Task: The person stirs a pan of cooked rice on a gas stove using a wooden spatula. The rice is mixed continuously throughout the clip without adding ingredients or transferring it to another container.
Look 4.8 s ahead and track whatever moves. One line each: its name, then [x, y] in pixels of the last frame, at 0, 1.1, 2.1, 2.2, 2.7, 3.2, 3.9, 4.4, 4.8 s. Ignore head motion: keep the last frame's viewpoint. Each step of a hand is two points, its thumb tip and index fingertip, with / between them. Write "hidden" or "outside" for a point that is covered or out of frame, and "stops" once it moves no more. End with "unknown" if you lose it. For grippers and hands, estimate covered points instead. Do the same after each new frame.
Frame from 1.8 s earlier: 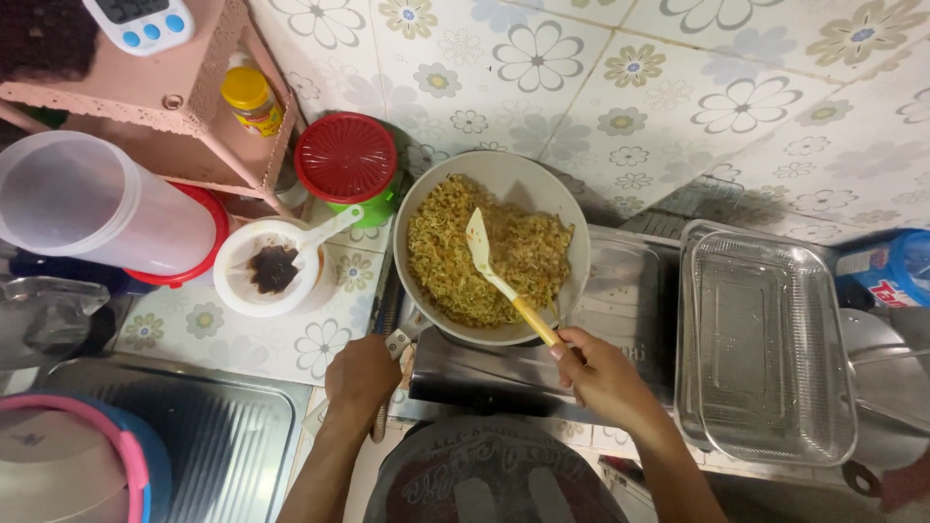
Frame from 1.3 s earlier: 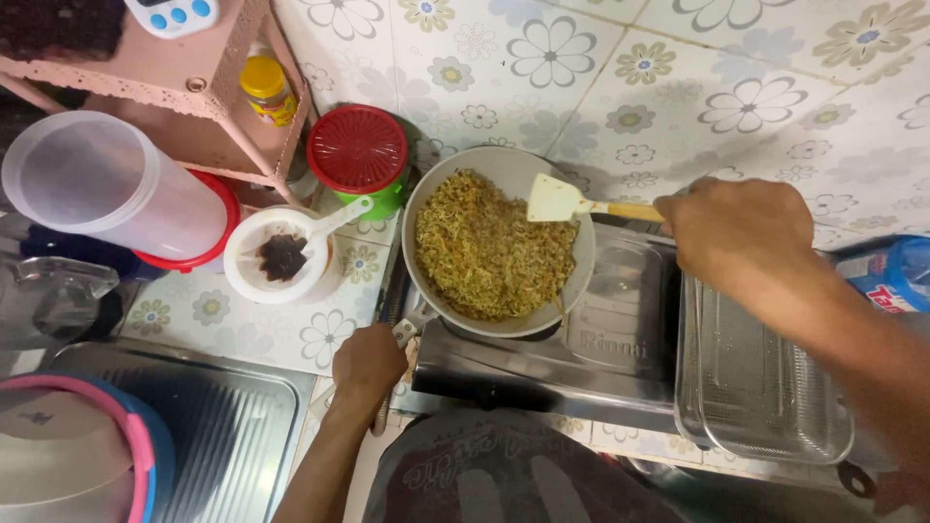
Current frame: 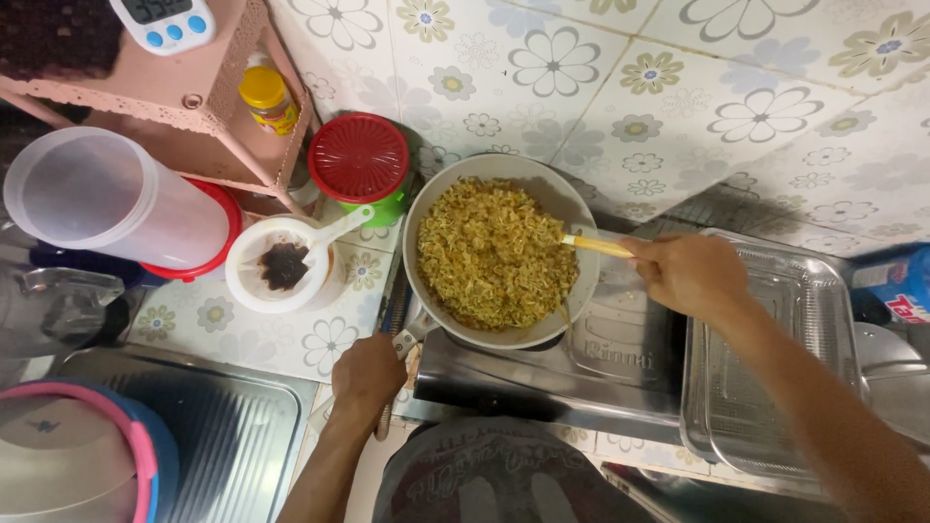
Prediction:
white spatula with wooden handle: [578, 241] [594, 225] [571, 255] [571, 255] [564, 248] [559, 243] [619, 246] [581, 281] [566, 281]
left hand: [403, 362]/[386, 367] [386, 367]/[387, 368] [400, 367]/[384, 367] [399, 367]/[382, 368] [386, 371]/[387, 374] [385, 371]/[387, 374] [388, 371]/[387, 372] [398, 367]/[389, 369] [396, 364]/[391, 370]
right hand: [638, 263]/[617, 242] [657, 245]/[645, 234] [628, 260]/[607, 246] [634, 264]/[613, 247] [642, 261]/[620, 242] [649, 265]/[621, 247] [717, 240]/[728, 264] [627, 272]/[633, 272] [607, 289]/[599, 286]

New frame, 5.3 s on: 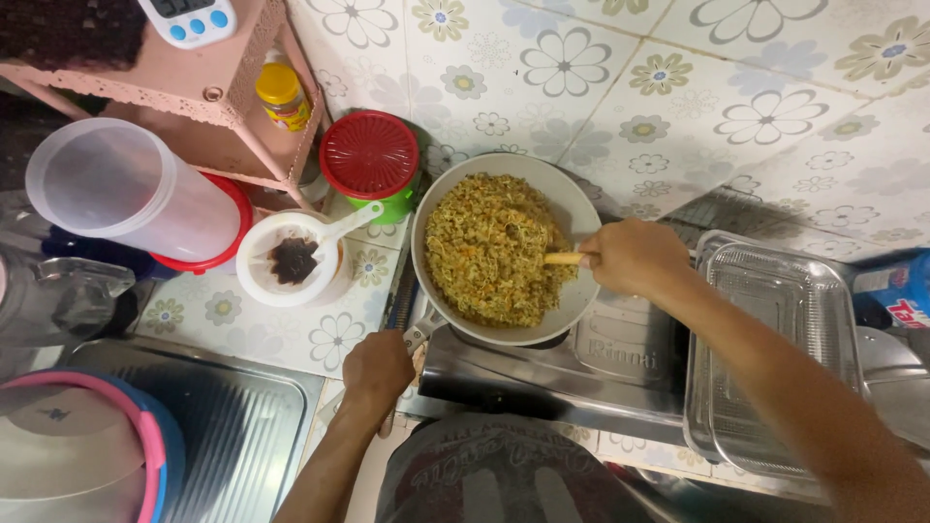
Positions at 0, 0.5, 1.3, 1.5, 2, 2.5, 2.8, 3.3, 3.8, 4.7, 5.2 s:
white spatula with wooden handle: [557, 259] [577, 272] [559, 279] [550, 275] [538, 270] [544, 263] [540, 265] [532, 259] [550, 251] [583, 238] [635, 223]
left hand: [399, 357]/[395, 367] [406, 358]/[398, 363] [413, 355]/[397, 360] [414, 356]/[395, 360] [414, 354]/[395, 358] [420, 353]/[396, 350] [428, 345]/[397, 334] [489, 300]/[501, 267] [496, 294]/[515, 265] [485, 288]/[477, 283] [434, 324]/[414, 305]
right hand: [584, 265]/[583, 265] [629, 281]/[625, 281] [606, 326]/[598, 313] [580, 326]/[576, 321] [570, 316]/[550, 329] [573, 318]/[561, 315] [569, 314]/[555, 312] [557, 315]/[555, 308] [580, 310]/[567, 311] [599, 312]/[612, 288] [701, 246]/[709, 244]

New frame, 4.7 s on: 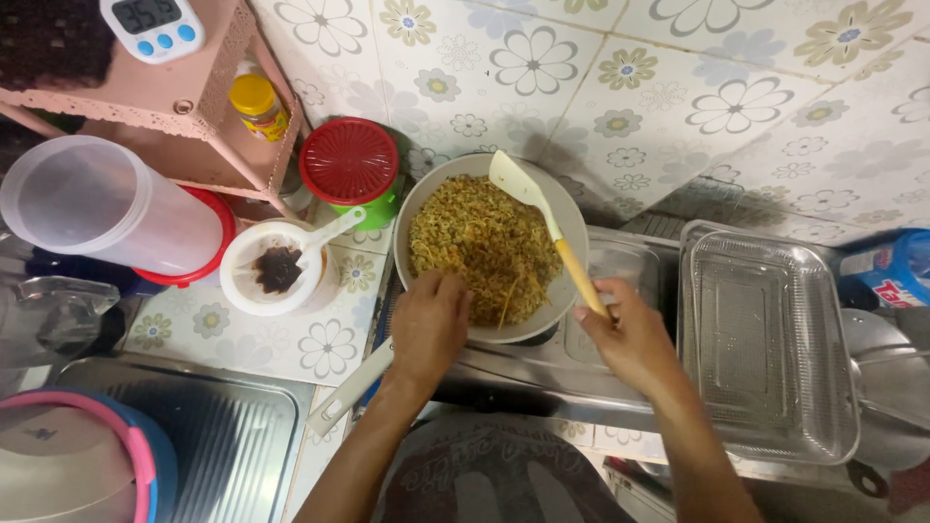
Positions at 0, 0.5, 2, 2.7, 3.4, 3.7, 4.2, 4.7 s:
white spatula with wooden handle: [559, 243] [608, 226] [597, 230] [579, 276] [561, 295] [568, 281] [585, 325] [559, 311]
left hand: [467, 296]/[458, 292] [417, 335]/[397, 316] [387, 372]/[377, 366] [381, 377]/[381, 381] [376, 384]/[386, 388] [382, 383]/[385, 384] [382, 387]/[388, 385] [387, 384]/[381, 380]
right hand: [578, 316]/[591, 291] [672, 246]/[682, 244] [660, 236]/[660, 260] [643, 288]/[655, 307] [614, 305]/[619, 304] [625, 290]/[629, 289] [651, 341]/[667, 356] [606, 335]/[613, 336]

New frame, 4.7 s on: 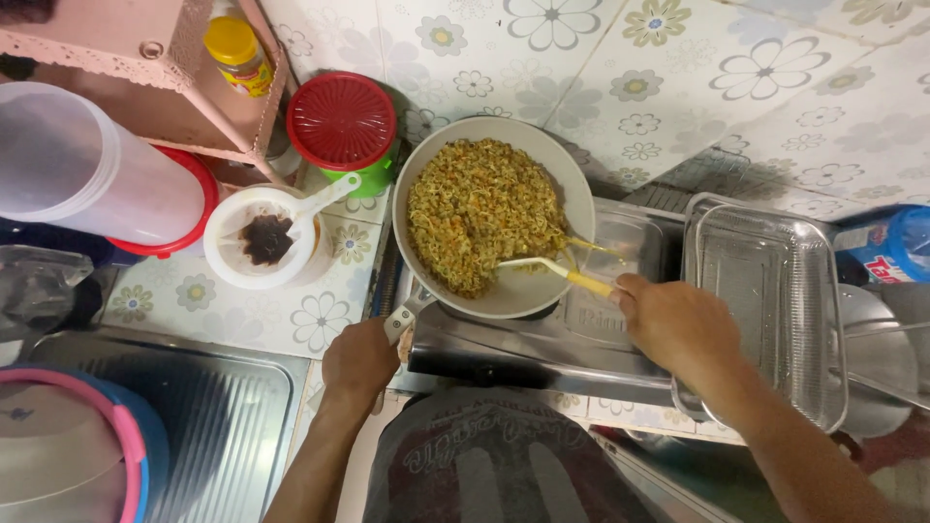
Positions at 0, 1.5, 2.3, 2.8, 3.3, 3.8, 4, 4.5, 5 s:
white spatula with wooden handle: [568, 275] [522, 302] [572, 249] [602, 226] [571, 303] [493, 271] [509, 265] [586, 285] [494, 294]
right hand: [617, 299]/[621, 301] [555, 325]/[576, 331] [636, 245]/[638, 276] [670, 225]/[679, 268] [621, 287]/[666, 300] [531, 315]/[542, 318] [570, 279]/[575, 302] [652, 283]/[666, 320] [540, 307]/[560, 326]

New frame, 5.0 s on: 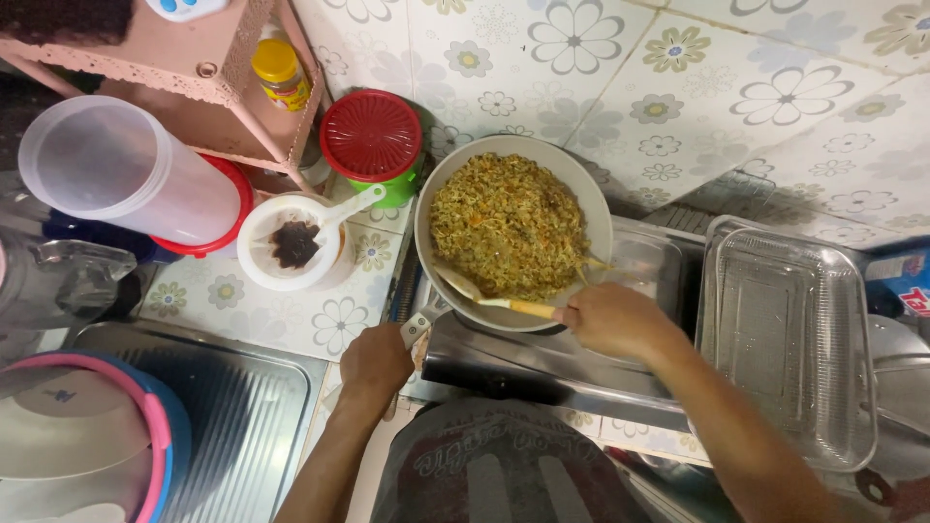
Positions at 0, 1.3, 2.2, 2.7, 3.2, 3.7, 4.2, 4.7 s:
white spatula with wooden handle: [510, 304] [554, 311] [560, 267] [568, 267] [580, 228] [593, 205] [584, 215] [584, 224]
left hand: [404, 349]/[395, 353] [428, 356]/[414, 341] [425, 350]/[418, 332] [429, 347]/[415, 330] [424, 348]/[413, 325] [421, 353]/[409, 333] stops
right hand: [555, 318]/[575, 339] [603, 328]/[616, 349] [587, 290]/[611, 305] [600, 294]/[620, 303] [625, 261]/[649, 272] [637, 243]/[658, 245] [659, 228]/[652, 238] [628, 262]/[636, 280]

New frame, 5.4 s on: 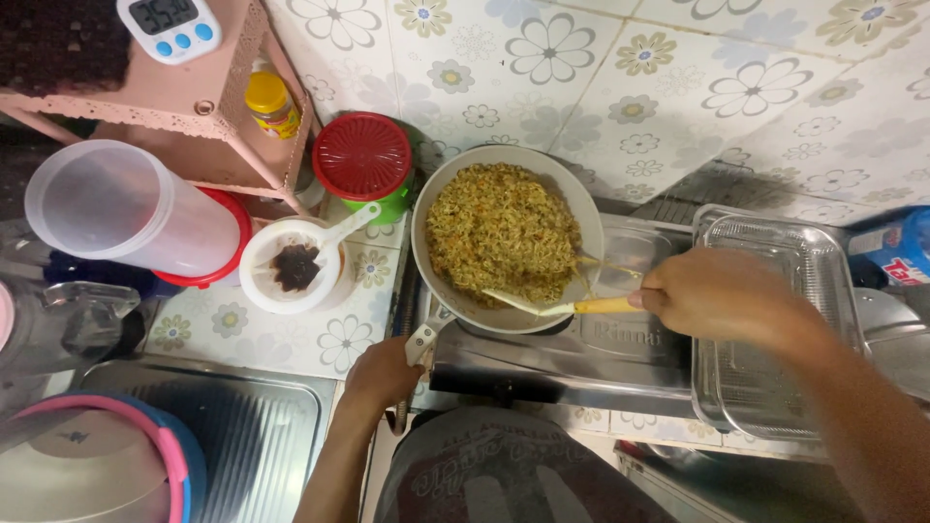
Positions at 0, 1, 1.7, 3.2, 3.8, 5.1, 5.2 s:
white spatula with wooden handle: [574, 307] [533, 284] [577, 276] [568, 318] [495, 300] [578, 313] [576, 322]
right hand: [637, 295]/[672, 322] [560, 302]/[572, 316] [640, 296]/[636, 318] [629, 308]/[661, 340] [516, 331]/[538, 351] [644, 306]/[673, 342] [634, 311]/[685, 336]

